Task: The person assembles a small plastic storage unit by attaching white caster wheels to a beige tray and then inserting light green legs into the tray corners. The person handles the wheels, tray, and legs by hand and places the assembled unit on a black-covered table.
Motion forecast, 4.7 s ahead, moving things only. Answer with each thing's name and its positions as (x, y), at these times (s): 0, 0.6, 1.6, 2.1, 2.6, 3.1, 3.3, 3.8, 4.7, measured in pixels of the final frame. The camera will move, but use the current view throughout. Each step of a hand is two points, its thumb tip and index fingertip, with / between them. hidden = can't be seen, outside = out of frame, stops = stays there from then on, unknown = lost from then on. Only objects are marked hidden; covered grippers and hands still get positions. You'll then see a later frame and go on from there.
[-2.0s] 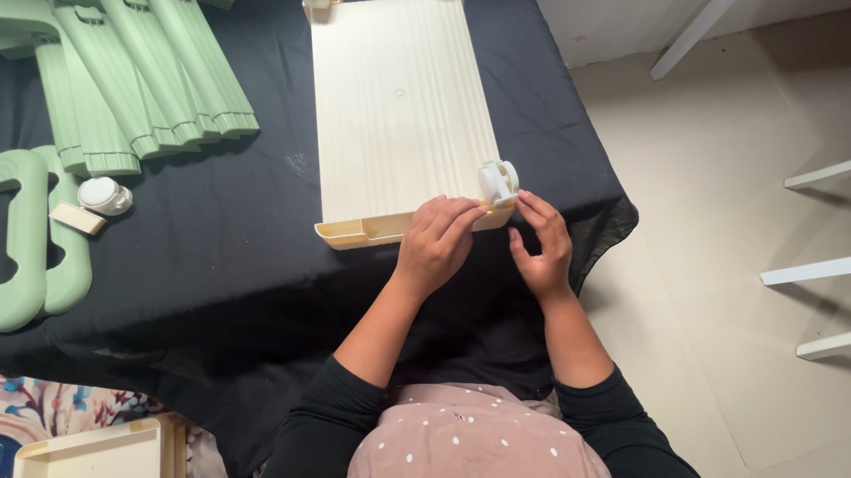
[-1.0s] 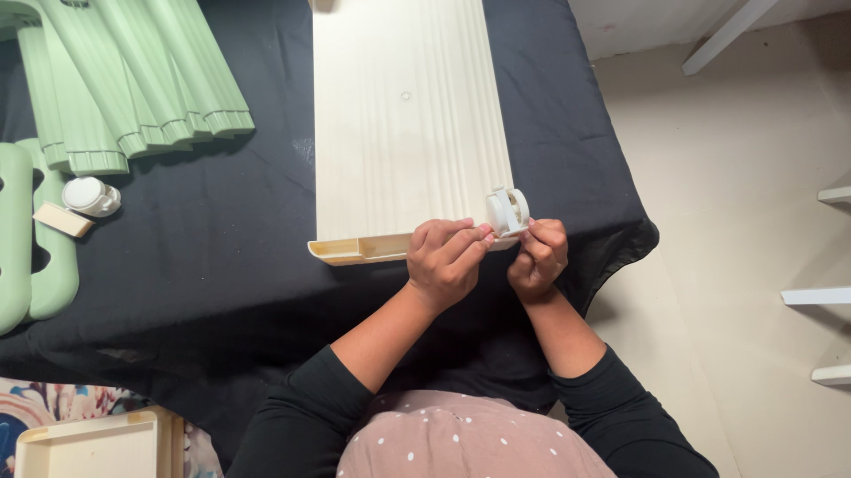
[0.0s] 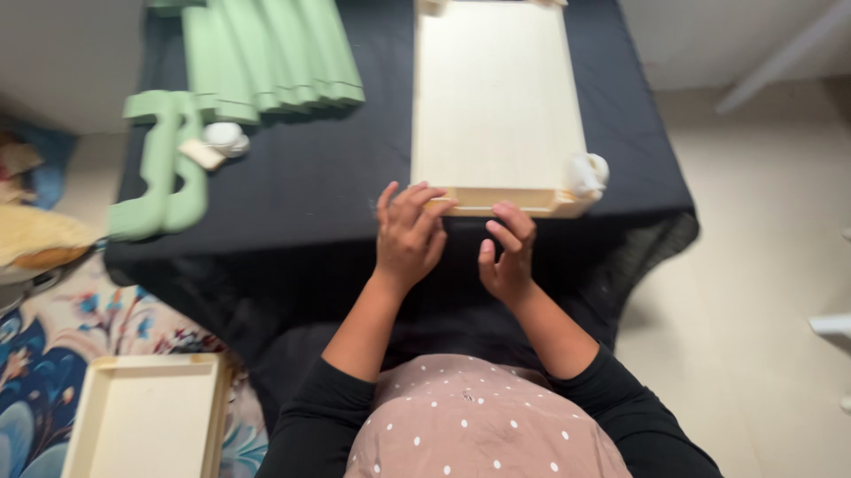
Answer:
white caster wheel: (223, 141) (223, 141) (224, 136) (297, 160) (408, 172) (478, 164) (465, 160) (443, 169) (452, 168)
left hand: (437, 221)/(451, 198) (248, 157)/(229, 132) (236, 156)/(214, 133) (280, 178)/(298, 163) (445, 244)/(401, 192) (461, 247)/(432, 199) (431, 211)/(419, 178) (426, 198)/(430, 176) (426, 205)/(429, 176)
right hand: (487, 237)/(493, 222) (268, 146)/(274, 108) (250, 144)/(248, 120) (338, 189)/(326, 179) (435, 241)/(439, 199) (472, 205)/(473, 188) (468, 195)/(469, 181) (462, 201)/(461, 182) (466, 212)/(466, 193)

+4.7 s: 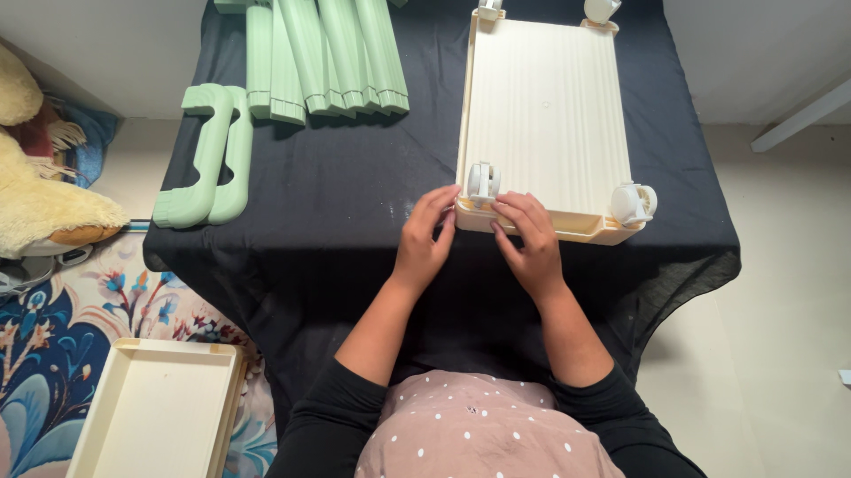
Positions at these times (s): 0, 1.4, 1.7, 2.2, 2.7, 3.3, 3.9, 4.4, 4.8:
beige plastic tray: (545, 119) (545, 119) (545, 119) (545, 119) (545, 119) (536, 104) (583, 77) (610, 61) (606, 54)
white caster wheel: (483, 182) (481, 204) (482, 199) (479, 201) (464, 199) (505, 172) (689, 121) (728, 126) (758, 146)
white caster wheel: (633, 203) (633, 203) (633, 203) (633, 203) (633, 203) (644, 193) (644, 210) (643, 224) (633, 224)
left hand: (454, 217)/(459, 188) (457, 233)/(466, 221) (459, 235)/(468, 220) (457, 233)/(466, 219) (445, 228)/(430, 197) (454, 225)/(436, 186) (583, 239)/(558, 176) (601, 231)/(597, 200) (594, 231)/(595, 199)
right hand: (494, 225)/(494, 207) (499, 233)/(488, 221) (498, 236)/(490, 224) (499, 226)/(489, 221) (454, 229)/(478, 190) (478, 178)/(492, 150) (668, 122)/(702, 94) (659, 153)/(790, 101) (626, 142)/(638, 105)

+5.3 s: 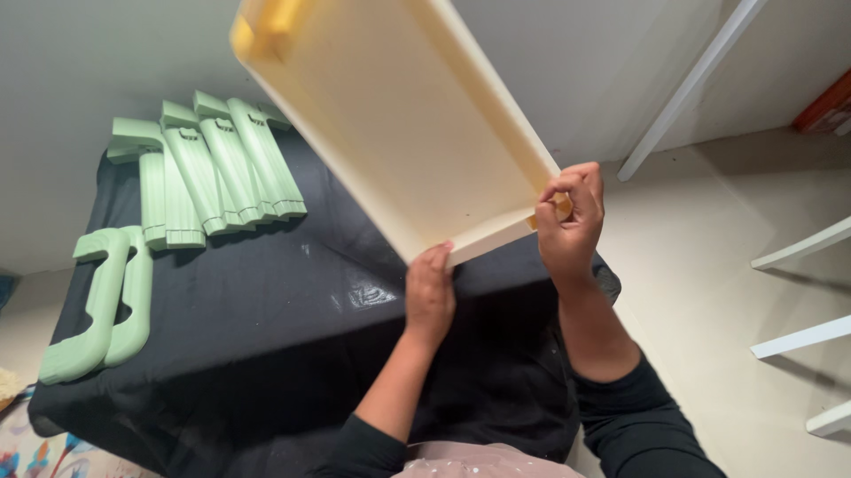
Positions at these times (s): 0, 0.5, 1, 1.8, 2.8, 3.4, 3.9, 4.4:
beige plastic tray: (406, 117) (430, 134) (427, 145) (428, 158) (419, 151) (422, 156) stops
white caster wheel: hidden hidden hidden (390, 272) (374, 267) (371, 264) (376, 267) hidden
white caster wheel: (526, 256) (516, 258) (502, 261) (502, 255) (496, 249) (504, 244) (496, 245) (496, 251)
left hand: (448, 264)/(450, 244) (409, 280)/(419, 257) (401, 270)/(413, 245) (403, 245)/(335, 216) (379, 240)/(361, 241) (394, 263)/(374, 240) (377, 266)/(371, 236) (400, 264)/(356, 239)
right hand: (547, 203)/(547, 201) (539, 224)/(541, 226) (524, 216)/(521, 219) (514, 221)/(513, 208) (497, 255)/(515, 191) (502, 248)/(508, 206) (509, 232)/(506, 215) (513, 237)/(510, 217)

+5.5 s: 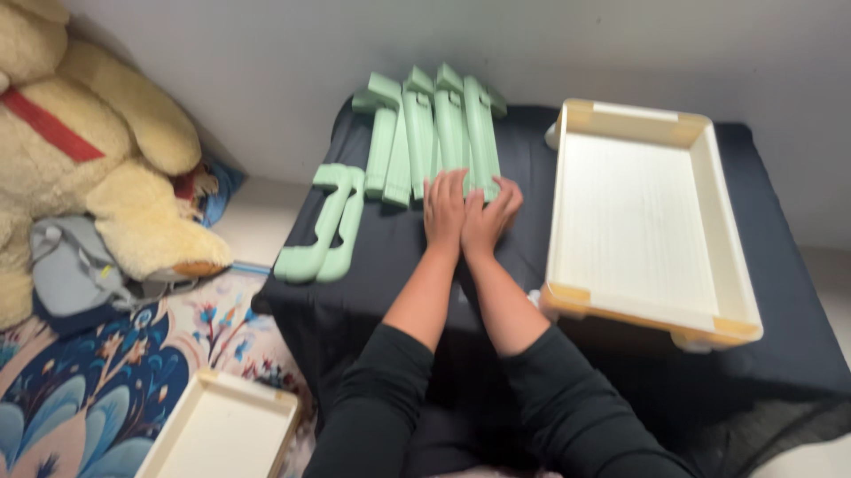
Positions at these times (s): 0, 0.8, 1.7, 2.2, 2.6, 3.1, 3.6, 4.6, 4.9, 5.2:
light green plastic leg: (481, 137) (478, 140) (471, 115) (559, 128) (647, 166) (608, 165) (615, 172) (617, 202) (619, 207) (621, 216)
left hand: (473, 193)/(463, 168) (467, 205)/(463, 178) (470, 190)/(449, 175) (515, 227)/(507, 187) (582, 259)/(583, 223) (556, 264)/(562, 234) (553, 267)/(561, 240) (661, 126)/(680, 129) (659, 139)/(676, 143) (654, 139)/(670, 148)
right hand: (477, 190)/(497, 176) (474, 190)/(493, 188) (477, 191)/(483, 183) (548, 229)/(549, 205) (623, 257)/(633, 221) (603, 269)/(605, 237) (601, 274)/(602, 248) (595, 285)/(590, 262) (592, 286)/(586, 264) (592, 286)/(585, 254)

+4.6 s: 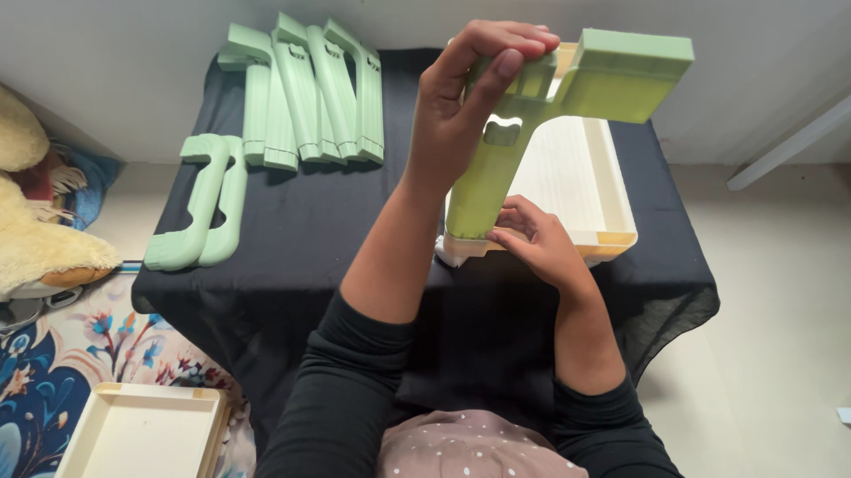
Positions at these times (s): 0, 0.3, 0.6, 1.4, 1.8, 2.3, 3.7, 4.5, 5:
light green plastic leg: (503, 149) (484, 123) (458, 123) (458, 155) (485, 168) (488, 185) (466, 163) stops
light green plastic leg: (370, 101) (370, 101) (370, 101) (370, 101) (370, 101) (370, 101) (370, 101) (366, 87) (371, 66)
left hand: (513, 62)/(532, 65) (512, 77)/(529, 80) (509, 77)/(526, 86) (474, 71)/(525, 89) (478, 61)/(525, 76) (478, 89)/(474, 45) (371, 173)/(370, 147) (378, 170)/(375, 157) (375, 164)/(353, 136)
right hand: (493, 233)/(486, 212) (490, 235)/(483, 215) (490, 235)/(481, 205) (491, 230)/(479, 204) (487, 227)/(483, 214) (488, 228)/(486, 212) (380, 160)/(395, 148) (388, 159)/(388, 151) (377, 150)/(385, 133)

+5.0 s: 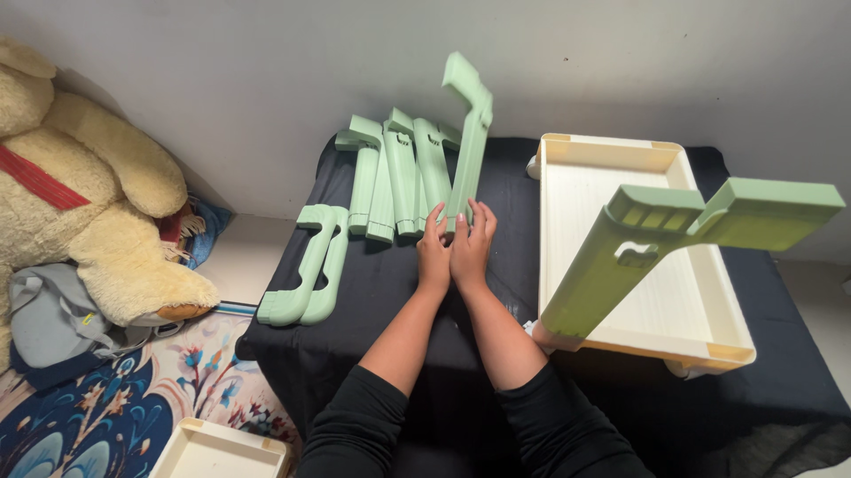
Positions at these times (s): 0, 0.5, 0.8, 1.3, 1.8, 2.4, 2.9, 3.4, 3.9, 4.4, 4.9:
light green plastic leg: (469, 149) (455, 191) (471, 269) (795, 310) (819, 271) (725, 250) (720, 255) (811, 238) (796, 249) (812, 245) (807, 250)
left hand: (459, 230)/(442, 203) (447, 303)/(434, 271) (477, 341)/(461, 306) (634, 372)/(636, 327) (588, 323)/(598, 304) (569, 314)/(583, 302) (592, 312)/(600, 294) (780, 208)/outside (784, 215)/outside (794, 231)/outside (788, 234)/outside
right hand: (463, 217)/(470, 201) (466, 265)/(470, 230) (502, 326)/(501, 288) (714, 367)/(732, 326) (733, 332)/(752, 297) (685, 306)/(698, 275) (676, 313)/(689, 281) (678, 316)/(687, 284) (668, 323)/(678, 292) (680, 329)/(684, 281) (674, 327)/(676, 290)

